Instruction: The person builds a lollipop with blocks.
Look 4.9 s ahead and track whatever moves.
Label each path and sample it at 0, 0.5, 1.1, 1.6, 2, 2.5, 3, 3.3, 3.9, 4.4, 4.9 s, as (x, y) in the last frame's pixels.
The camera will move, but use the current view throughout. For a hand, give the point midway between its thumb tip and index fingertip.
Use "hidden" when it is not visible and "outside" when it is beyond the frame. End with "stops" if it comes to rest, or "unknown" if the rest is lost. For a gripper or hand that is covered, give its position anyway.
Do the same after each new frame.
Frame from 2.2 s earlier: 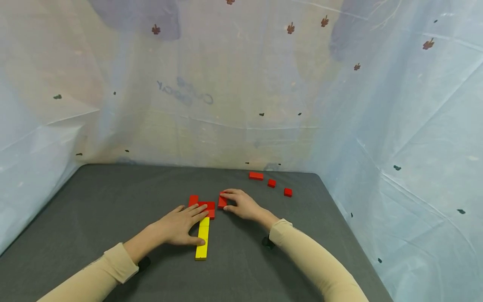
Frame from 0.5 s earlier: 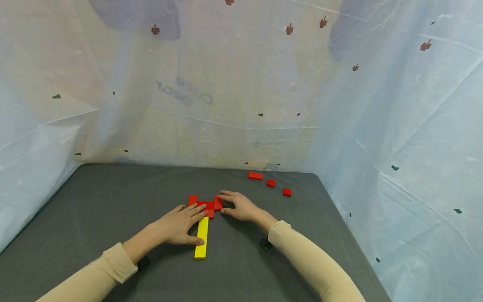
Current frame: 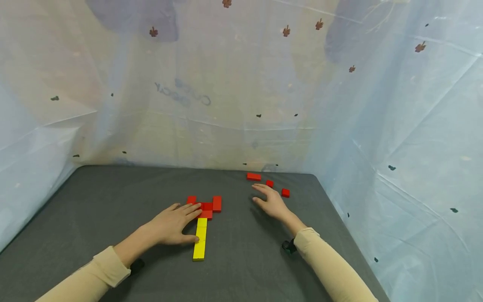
small red square block: (285, 192) (285, 192) (285, 193) (280, 193) (265, 189) (243, 186) (223, 186) (213, 188) (203, 195) (200, 199) (199, 199)
right hand: (249, 193) (279, 191) (284, 194) (279, 193) (264, 190) (241, 188) (220, 188) (210, 189) (200, 196) (197, 199) (197, 199)

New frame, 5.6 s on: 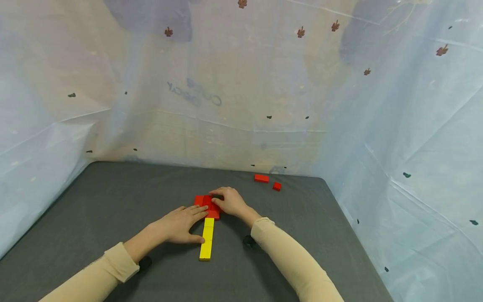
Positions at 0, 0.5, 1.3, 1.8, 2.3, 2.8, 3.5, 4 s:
small red square block: (277, 186) (277, 186) (277, 185) (278, 185) (274, 185) (257, 184) (228, 191) (219, 195)
right hand: (207, 197) (230, 187) (275, 183) (275, 186) (273, 185) (254, 185) (226, 192) (216, 196)

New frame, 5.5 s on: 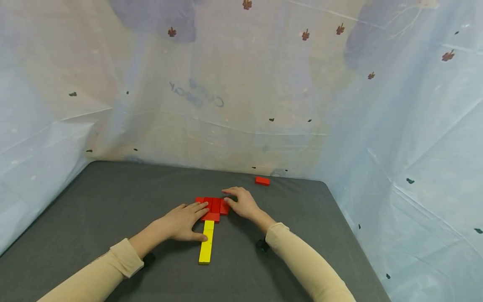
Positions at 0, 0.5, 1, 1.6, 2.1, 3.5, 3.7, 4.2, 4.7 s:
red rectangular block: (263, 180) (263, 180) (262, 180) (262, 180) (261, 183) (220, 189) (217, 191) (214, 194) (213, 195)
right hand: (220, 196) (240, 180) (258, 178) (261, 181) (260, 184) (220, 190) (217, 192) (213, 194) (213, 195)

